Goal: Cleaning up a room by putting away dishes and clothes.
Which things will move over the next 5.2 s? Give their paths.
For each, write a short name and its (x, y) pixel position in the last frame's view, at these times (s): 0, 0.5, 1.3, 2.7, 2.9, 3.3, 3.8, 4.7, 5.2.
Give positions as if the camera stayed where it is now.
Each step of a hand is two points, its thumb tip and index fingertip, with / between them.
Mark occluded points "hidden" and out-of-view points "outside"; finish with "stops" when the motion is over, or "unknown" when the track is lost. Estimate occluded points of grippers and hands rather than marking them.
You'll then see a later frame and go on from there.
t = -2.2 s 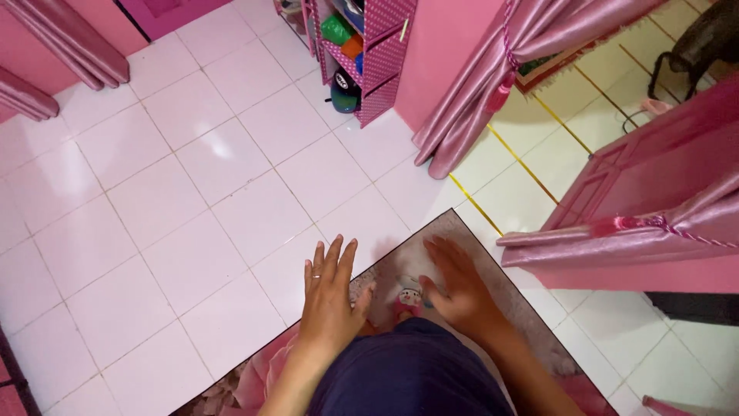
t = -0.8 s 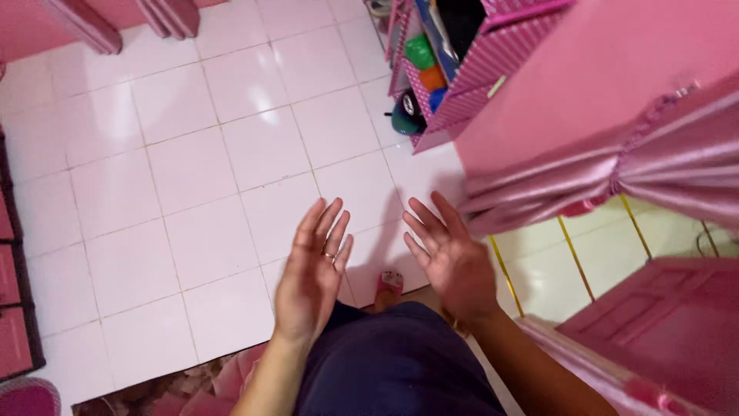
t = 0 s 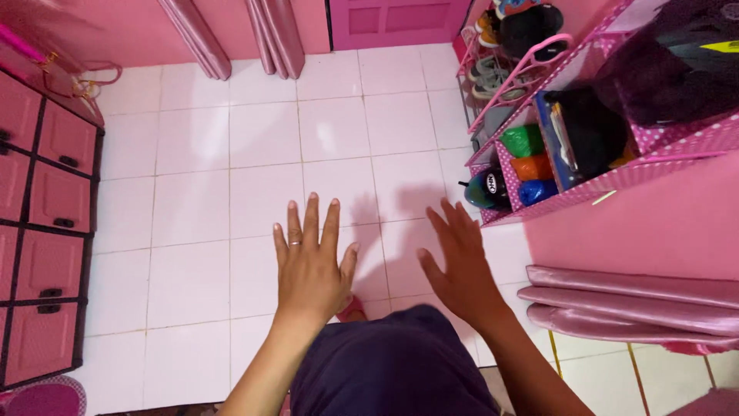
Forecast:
left hand: (357, 246)/(333, 201) (349, 175)/(330, 137) outside outside outside (540, 8)/(542, 11) (540, 11)/(538, 23) outside/(543, 15) (545, 10)/(544, 25)
right hand: (421, 252)/(431, 211) (389, 183)/(396, 148) (476, 22)/(456, 21) outside outside (530, 4)/(536, 22) (558, 30)/(549, 45) (561, 23)/(551, 37) (556, 27)/(548, 45)

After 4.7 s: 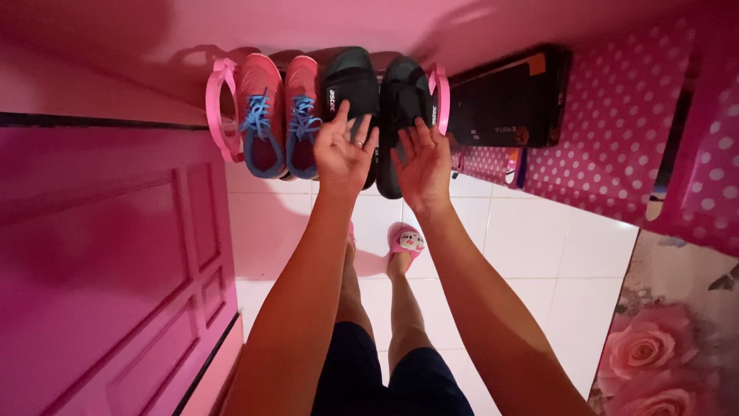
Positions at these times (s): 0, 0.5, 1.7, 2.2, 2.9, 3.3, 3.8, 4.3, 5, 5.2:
black slide sandal: (350, 102) (354, 98) (350, 121) (350, 121) hidden hidden hidden hidden hidden hidden
black slide sandal: (405, 111) (408, 107) (402, 141) (402, 141) hidden hidden hidden hidden hidden hidden
left hand: (332, 120)/(346, 101) (350, 107)/(363, 98) outside outside outside outside outside outside outside outside
right hand: (438, 128)/(416, 115) (420, 120)/(411, 109) outside outside outside outside outside outside outside outside

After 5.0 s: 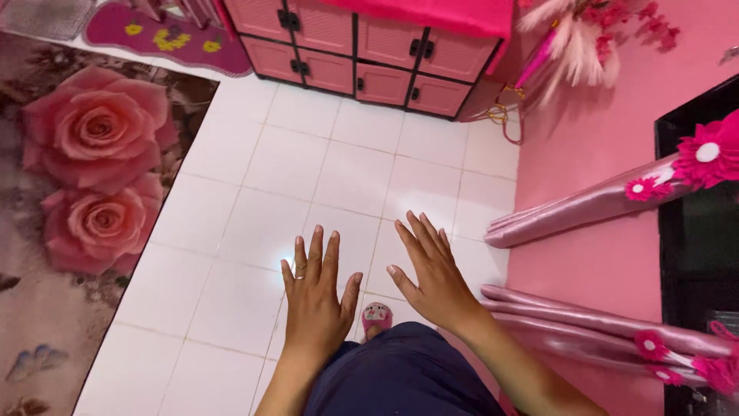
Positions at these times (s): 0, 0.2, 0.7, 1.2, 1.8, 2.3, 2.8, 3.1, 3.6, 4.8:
left hand: (358, 276)/(334, 235) (359, 244)/(338, 203) (302, 148)/(291, 111) (282, 81)/(280, 48) outside outside outside outside outside outside
right hand: (391, 268)/(397, 222) (389, 239)/(401, 197) (331, 147)/(352, 115) (309, 96)/(335, 71) outside outside outside outside (19, 53)/outside outside

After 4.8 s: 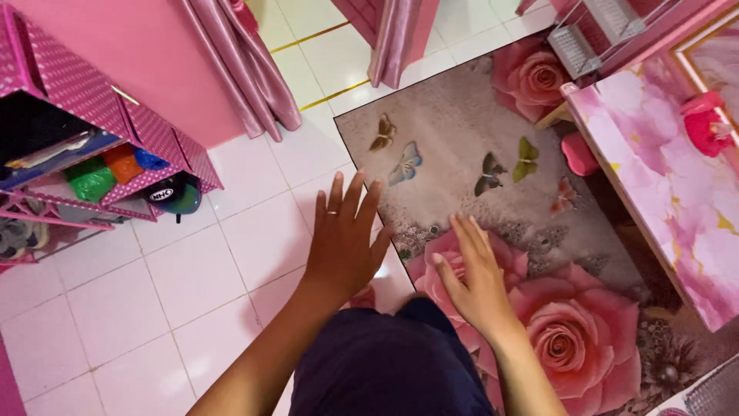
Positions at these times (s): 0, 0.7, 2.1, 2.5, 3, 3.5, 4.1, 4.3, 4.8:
left hand: (389, 232)/(376, 184) outside outside outside outside outside outside outside outside
right hand: (439, 259)/(456, 216) outside outside outside outside outside outside outside outside

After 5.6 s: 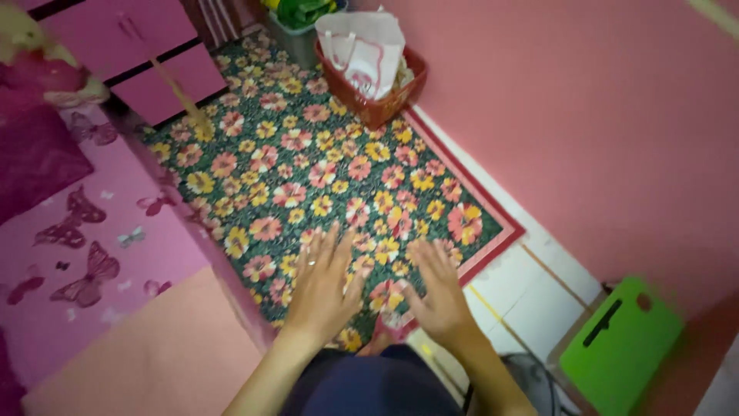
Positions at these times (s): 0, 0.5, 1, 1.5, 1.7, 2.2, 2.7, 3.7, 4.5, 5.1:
white tote bag with pink print: (361, 52) (361, 52) (361, 52) (361, 52) (361, 52) (361, 52) (368, 53) (359, 46) (365, 48) outside
left hand: (364, 271)/(348, 230) (370, 188)/(352, 156) (338, 65)/(329, 37) outside outside outside (331, 8)/(328, 0) (321, 14)/(320, 17) (342, 34)/(342, 31) outside
right hand: (405, 282)/(414, 243) (405, 194)/(413, 166) (367, 83)/(381, 60) outside outside outside (379, 42)/(392, 24) (388, 34)/(388, 35) (393, 42)/(400, 37) outside

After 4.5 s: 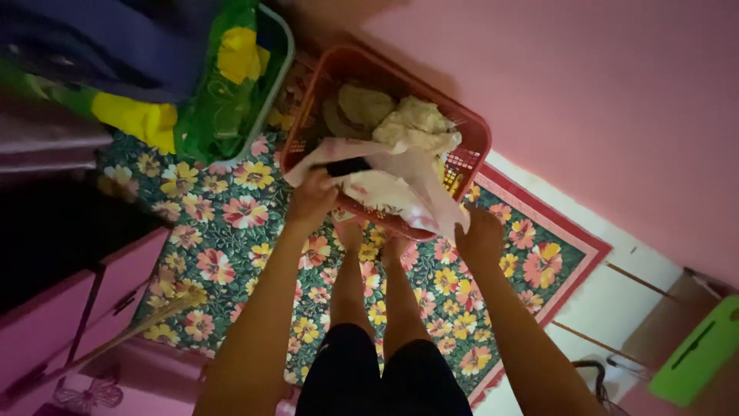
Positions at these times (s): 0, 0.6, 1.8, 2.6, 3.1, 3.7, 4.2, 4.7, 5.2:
white tote bag with pink print: (383, 186) (383, 228) outside hidden hidden hidden hidden hidden hidden
left hand: (338, 192)/(331, 178) (315, 317)/(309, 293) outside outside outside outside outside outside outside
right hand: (458, 222)/(466, 206) (395, 290)/(396, 264) outside outside outside outside outside outside outside

